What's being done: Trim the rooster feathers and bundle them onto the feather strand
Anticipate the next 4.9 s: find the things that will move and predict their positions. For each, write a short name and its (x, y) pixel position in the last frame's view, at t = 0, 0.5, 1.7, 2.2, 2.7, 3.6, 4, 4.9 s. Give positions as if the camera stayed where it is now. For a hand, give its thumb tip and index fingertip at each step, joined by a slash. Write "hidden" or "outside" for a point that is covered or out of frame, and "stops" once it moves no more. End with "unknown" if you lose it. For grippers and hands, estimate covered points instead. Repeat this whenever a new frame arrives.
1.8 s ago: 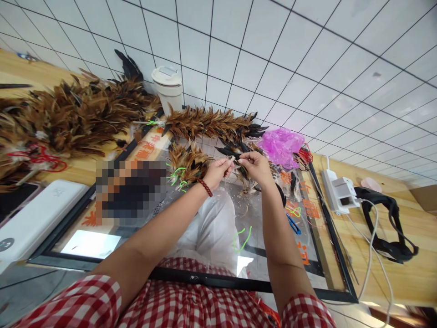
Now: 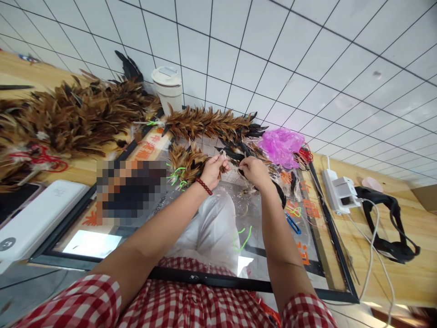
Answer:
small bunch of brown rooster feathers: (224, 161) (223, 161) (231, 165) (234, 169) (229, 162) stops
left hand: (228, 154)/(225, 161) (227, 154)/(227, 159) (236, 160)/(231, 168) (241, 166)/(236, 172) (233, 157)/(231, 165) (229, 155)/(229, 161) (231, 156)/(228, 164) (233, 158)/(231, 166)
right hand: (243, 167)/(239, 169) (256, 160)/(247, 156) (238, 164)/(235, 153) (238, 165)/(236, 163) (239, 163)/(238, 165) (233, 160)/(235, 160) (230, 161)/(234, 157) (232, 158)/(233, 159)

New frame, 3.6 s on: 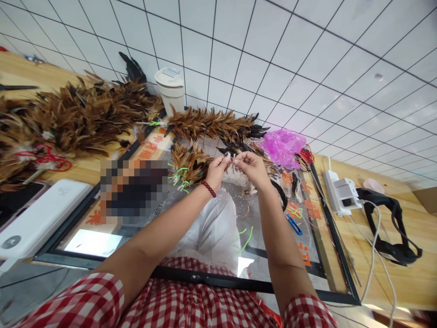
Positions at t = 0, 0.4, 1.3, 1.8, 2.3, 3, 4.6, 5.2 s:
small bunch of brown rooster feathers: (229, 161) (230, 161) (230, 162) (233, 164) (234, 164) (227, 174) hidden (236, 187)
neon green string: (246, 241) (246, 241) (246, 241) (246, 241) (246, 241) (243, 241) (246, 187) (243, 188)
left hand: (231, 156)/(230, 162) (233, 156)/(230, 165) (234, 158)/(233, 166) (238, 162)/(235, 171) (239, 163)/(235, 171) (233, 172)/(231, 178) unknown
right hand: (235, 160)/(237, 160) (232, 161)/(236, 157) (234, 158)/(234, 160) (235, 161)/(232, 159) (235, 159)/(234, 162) (255, 229)/(252, 235) (242, 184)/(242, 182) (246, 186)/(242, 184)

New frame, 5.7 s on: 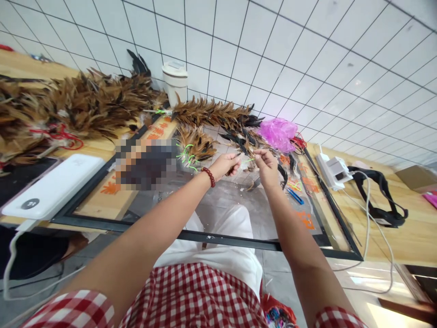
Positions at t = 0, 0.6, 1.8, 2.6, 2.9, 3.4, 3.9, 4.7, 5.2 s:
neon green string: (249, 158) (245, 157) (238, 159) (241, 159) (238, 163) (238, 165) (245, 163) (243, 166) (245, 167)
right hand: (254, 154)/(252, 151) (248, 158)/(246, 155) (241, 161)/(240, 165) (243, 162)/(242, 159) (238, 163)/(237, 156) (239, 161)/(237, 162) (247, 157)/(243, 157) (244, 157)/(244, 162) (247, 156)/(247, 161)

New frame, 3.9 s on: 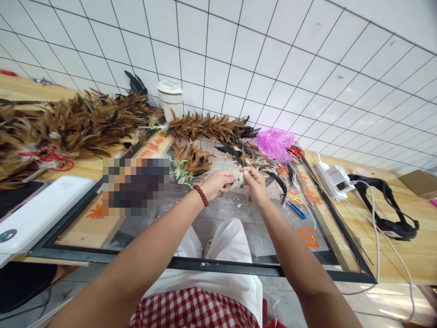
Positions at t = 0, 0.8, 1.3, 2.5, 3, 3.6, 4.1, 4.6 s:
small bunch of brown rooster feathers: (236, 180) (234, 181) (238, 178) (240, 183) (238, 185) (242, 186) (238, 178) (236, 171)
neon green string: (241, 179) (239, 183) (242, 184) (245, 180) (244, 185) (242, 186) (234, 172) (232, 172)
left hand: (241, 178)/(232, 182) (240, 177)/(237, 182) (239, 176)/(241, 177) (246, 183)/(241, 186) (244, 184)/(241, 187) (242, 190)/(236, 197) (235, 178)/(236, 185) (238, 176)/(237, 181)

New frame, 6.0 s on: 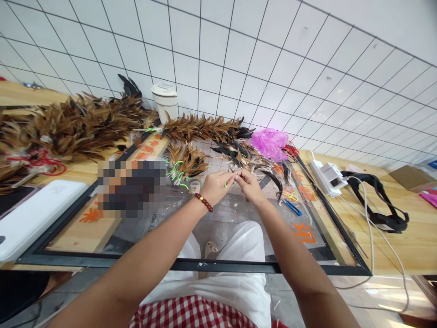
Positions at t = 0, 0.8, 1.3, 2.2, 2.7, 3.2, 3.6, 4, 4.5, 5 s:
small bunch of brown rooster feathers: (234, 173) (236, 165) (236, 165) (236, 166) (207, 149) (192, 161) stops
neon green string: (230, 181) (234, 174) (233, 173) (228, 176) (201, 167) (173, 177) stops
small tuft of brown rooster feathers: hidden hidden hidden hidden hidden hidden hidden (245, 181) (240, 171) (231, 168)
left hand: (233, 179)/(237, 177) (229, 175)/(231, 177) (228, 170)/(224, 172) (236, 177)/(232, 179) (234, 181)/(234, 179) (233, 179)/(235, 178) (231, 178)/(232, 173) (231, 177)/(231, 174) (236, 177)/(237, 174) (230, 175)/(230, 180)

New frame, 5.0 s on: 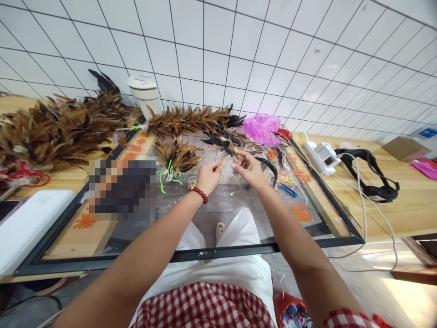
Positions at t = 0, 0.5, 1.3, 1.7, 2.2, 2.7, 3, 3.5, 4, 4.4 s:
left hand: (223, 166)/(223, 171) (222, 169)/(225, 170) (232, 169)/(232, 168) (222, 161)/(219, 163) (229, 169)/(226, 170) (226, 168)/(225, 169) (226, 165)/(223, 168) stops
right hand: (232, 164)/(234, 153) (229, 169)/(228, 169) (231, 161)/(231, 163) (233, 172)/(236, 170) (229, 164)/(235, 168) (237, 165)/(239, 166) (240, 169)/(239, 172) (228, 162)/(229, 166) (226, 164)/(224, 165) (229, 159)/(230, 166)

